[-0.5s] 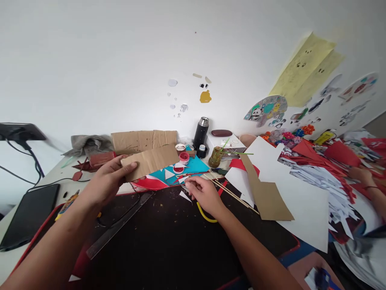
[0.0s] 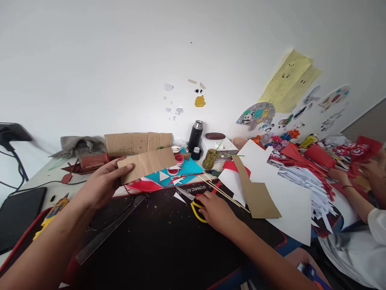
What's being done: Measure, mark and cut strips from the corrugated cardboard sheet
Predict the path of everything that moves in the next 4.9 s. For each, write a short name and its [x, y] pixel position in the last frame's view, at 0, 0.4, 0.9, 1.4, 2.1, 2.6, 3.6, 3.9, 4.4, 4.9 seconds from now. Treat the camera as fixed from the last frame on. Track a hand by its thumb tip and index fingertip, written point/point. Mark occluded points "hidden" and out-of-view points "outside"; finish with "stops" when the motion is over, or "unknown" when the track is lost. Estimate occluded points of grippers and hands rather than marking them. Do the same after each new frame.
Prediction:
corrugated cardboard strip: [147, 164] [146, 162] [147, 160] [147, 159] [150, 164] [152, 167] [143, 178] [143, 180] [143, 179] [141, 175]
scissors with red and yellow handles: [195, 202] [197, 204] [202, 202] [182, 202] [176, 194] [178, 193] [170, 204] stops
left hand: [135, 164]/[136, 159] [137, 164]/[137, 161] [137, 165]/[133, 161] [137, 164]/[131, 162] [139, 166]/[135, 163] [143, 169]/[140, 167] [143, 169]/[140, 174] [145, 169]/[139, 176] [141, 167]/[136, 173] [139, 165]/[133, 171]
right hand: [200, 210]/[195, 200] [204, 213]/[200, 209] [199, 201]/[189, 195] [182, 206]/[165, 200] [167, 187]/[159, 190] [166, 188]/[162, 193] [154, 202]/[155, 207] [154, 203]/[157, 207] [156, 206]/[156, 202] [154, 209]/[155, 204]

